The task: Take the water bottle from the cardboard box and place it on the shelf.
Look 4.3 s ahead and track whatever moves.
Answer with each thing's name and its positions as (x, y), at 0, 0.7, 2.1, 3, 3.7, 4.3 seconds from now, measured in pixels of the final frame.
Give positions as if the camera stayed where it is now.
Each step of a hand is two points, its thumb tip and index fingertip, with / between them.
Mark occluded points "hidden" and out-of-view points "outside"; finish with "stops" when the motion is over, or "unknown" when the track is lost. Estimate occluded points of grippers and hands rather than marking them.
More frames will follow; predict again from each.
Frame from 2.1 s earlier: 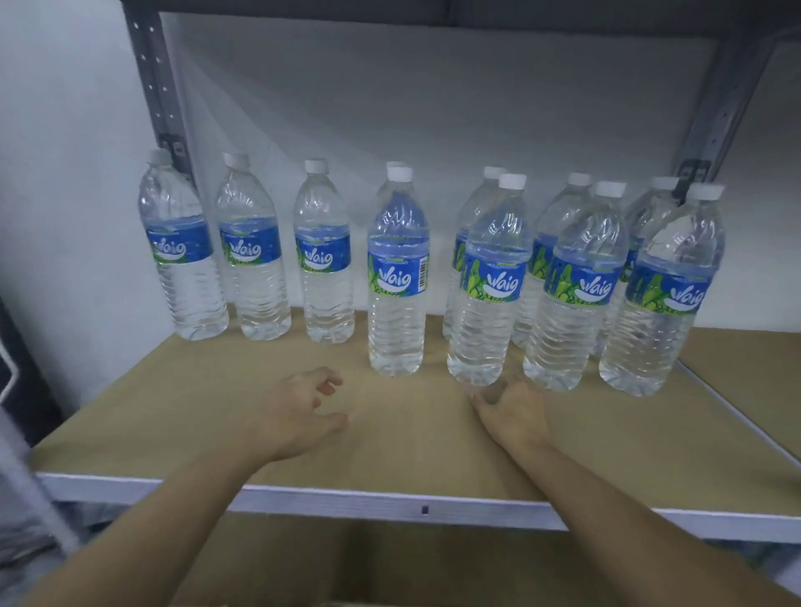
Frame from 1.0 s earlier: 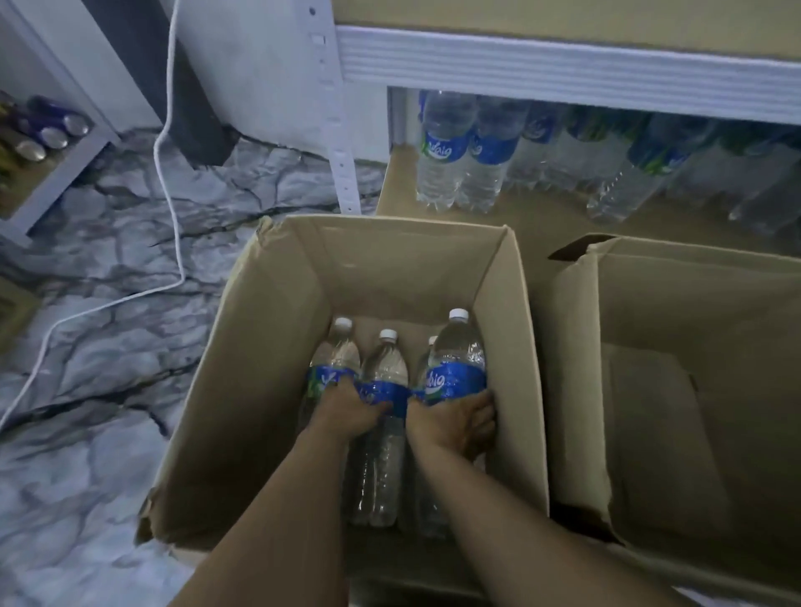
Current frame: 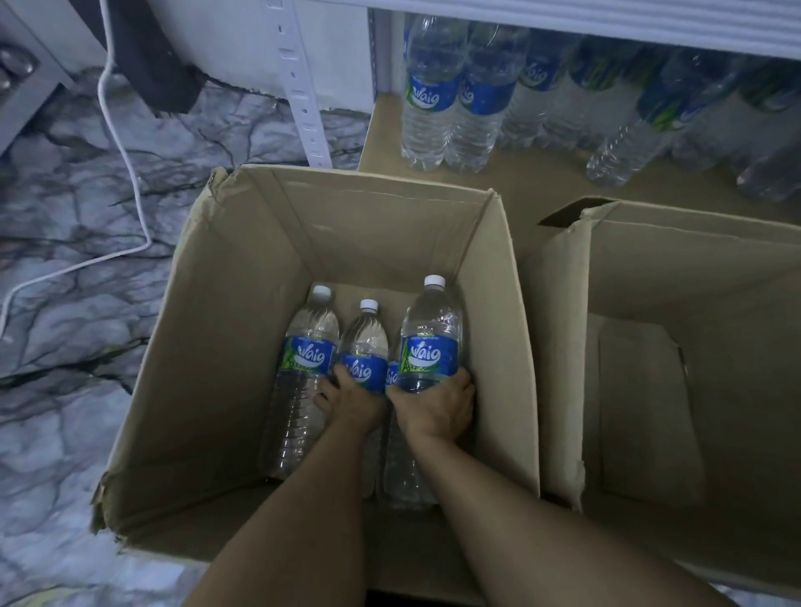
clear water bottle with blue label: (423, 388) (429, 390) (534, 202) hidden outside outside
clear water bottle with blue label: (363, 394) (366, 401) (278, 144) hidden hidden hidden
left hand: (386, 393)/(336, 366) (393, 407)/(337, 372) (392, 214)/(207, 131) unknown
right hand: (388, 387)/(450, 372) (382, 383)/(446, 379) (423, 271)/(513, 176) unknown

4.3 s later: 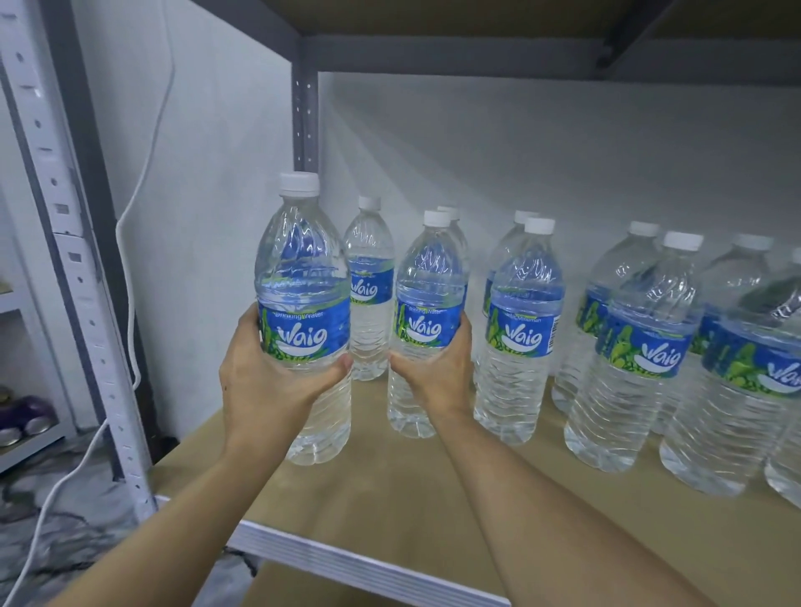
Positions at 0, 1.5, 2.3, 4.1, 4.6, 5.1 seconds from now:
clear water bottle with blue label: (305, 325) (354, 318) (356, 314) stops
left hand: (352, 363)/(285, 305) (384, 349)/(345, 298) (383, 350)/(339, 302) outside outside outside
right hand: (385, 354)/(448, 309) (406, 423)/(441, 408) (406, 422)/(440, 408) outside unknown

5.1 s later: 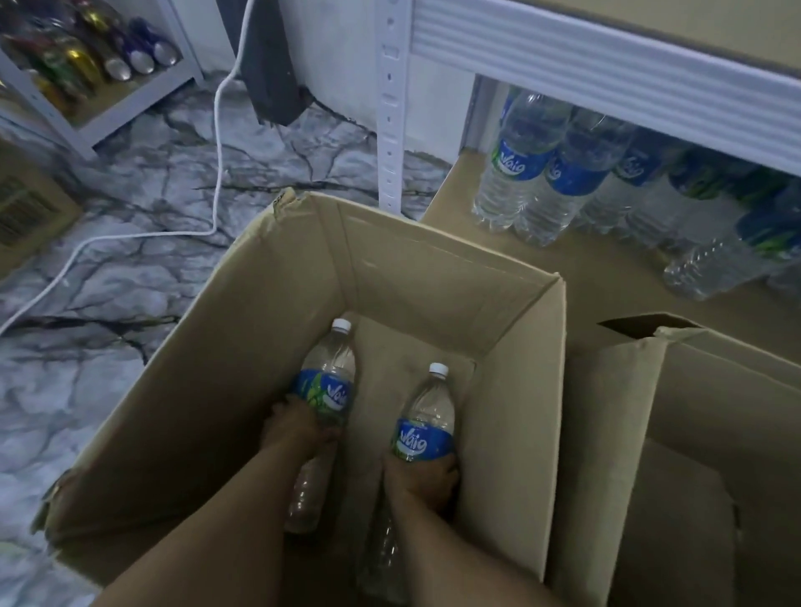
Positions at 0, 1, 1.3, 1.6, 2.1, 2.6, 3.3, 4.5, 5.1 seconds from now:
clear water bottle with blue label: (320, 419) (345, 411) (326, 405) (302, 303) hidden hidden outside outside outside
clear water bottle with blue label: (416, 473) (425, 443) (431, 438) (578, 346) hidden hidden hidden outside hidden
left hand: (341, 427)/(291, 400) (380, 417)/(340, 404) (379, 426)/(309, 374) (433, 376)/(294, 265) unknown
right hand: (386, 449)/(449, 456) (377, 426)/(434, 419) (373, 425)/(420, 397) (422, 342)/(503, 281) unknown

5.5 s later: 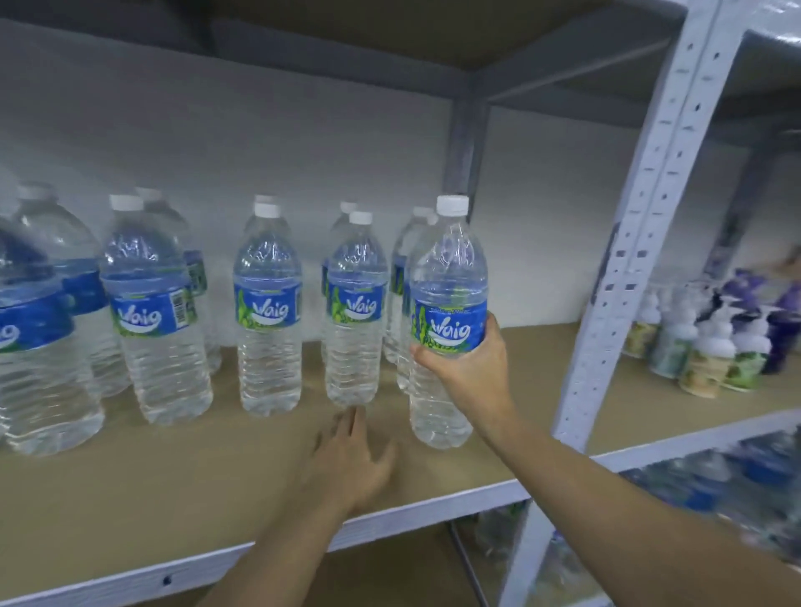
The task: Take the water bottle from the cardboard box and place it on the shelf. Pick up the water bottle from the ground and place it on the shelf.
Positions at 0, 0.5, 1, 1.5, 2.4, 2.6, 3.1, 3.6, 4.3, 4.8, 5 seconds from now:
clear water bottle with blue label: (447, 328) (465, 333) (456, 330) (454, 329) (450, 326) (453, 331) stops
left hand: (398, 433)/(359, 399) (404, 446)/(367, 411) (403, 448)/(366, 414) (403, 447)/(366, 413) (407, 453)/(395, 435) (440, 458)/(447, 451) outside outside outside outside outside
right hand: (410, 351)/(455, 314) (433, 354)/(473, 328) (423, 355)/(464, 327) (423, 356)/(465, 327) (433, 384)/(464, 343) (482, 450)/(478, 412) outside outside outside outside outside

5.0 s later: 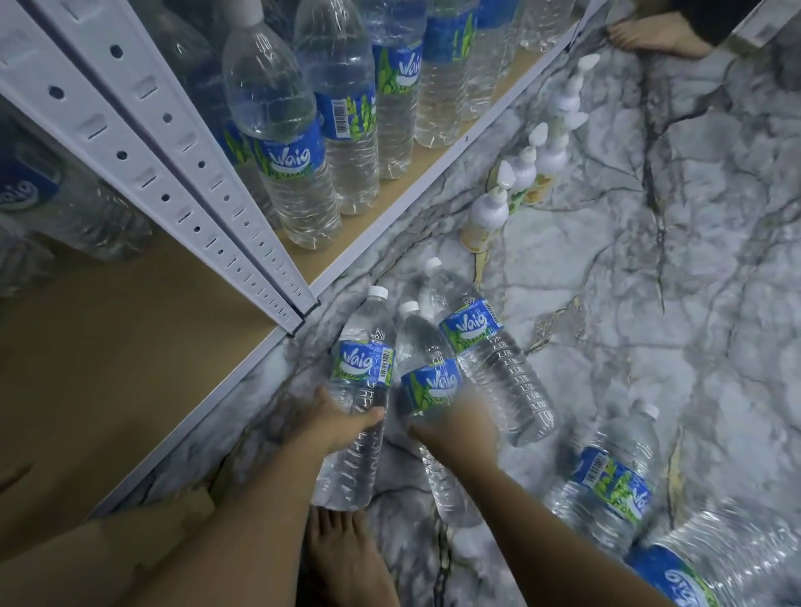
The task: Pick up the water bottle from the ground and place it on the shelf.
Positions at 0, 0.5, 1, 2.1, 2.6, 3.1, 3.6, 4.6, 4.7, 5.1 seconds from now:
clear water bottle with blue label: (436, 409) (431, 409) (450, 417) hidden hidden hidden hidden hidden hidden hidden
left hand: (387, 408)/(318, 384) (400, 421)/(349, 403) (398, 440)/(347, 389) unknown
right hand: (415, 417)/(459, 390) (390, 426)/(464, 387) (418, 431)/(460, 401) unknown

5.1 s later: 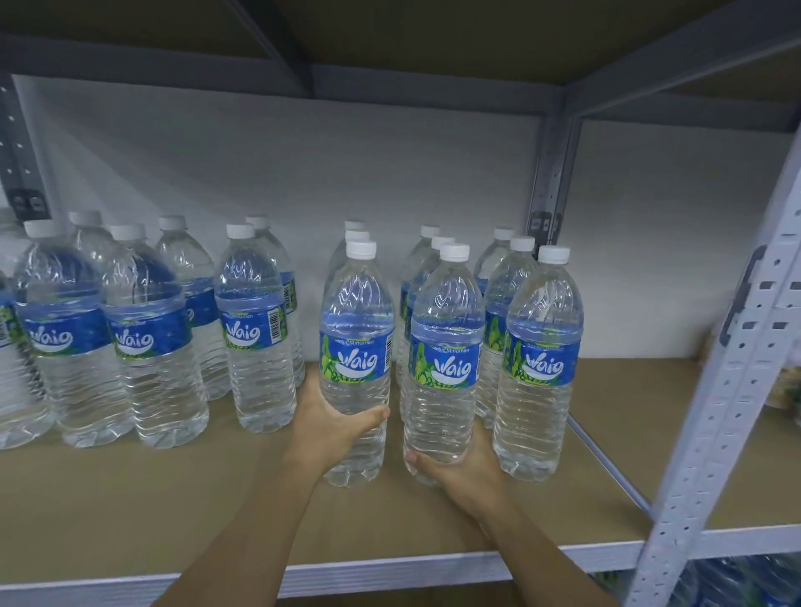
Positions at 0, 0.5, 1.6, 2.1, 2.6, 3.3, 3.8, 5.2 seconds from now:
clear water bottle with blue label: (355, 364) (355, 361) hidden hidden hidden hidden hidden (354, 278)
clear water bottle with blue label: (444, 365) (442, 363) hidden hidden hidden hidden hidden (468, 310)
clear water bottle with blue label: hidden hidden outside outside outside outside outside (269, 435)
clear water bottle with blue label: hidden hidden outside outside outside outside outside (418, 467)
left hand: (390, 411)/(342, 360) (391, 413)/(336, 362) outside outside outside outside outside (342, 565)/(238, 454)
right hand: (401, 457)/(453, 399) (401, 459)/(446, 405) outside unknown

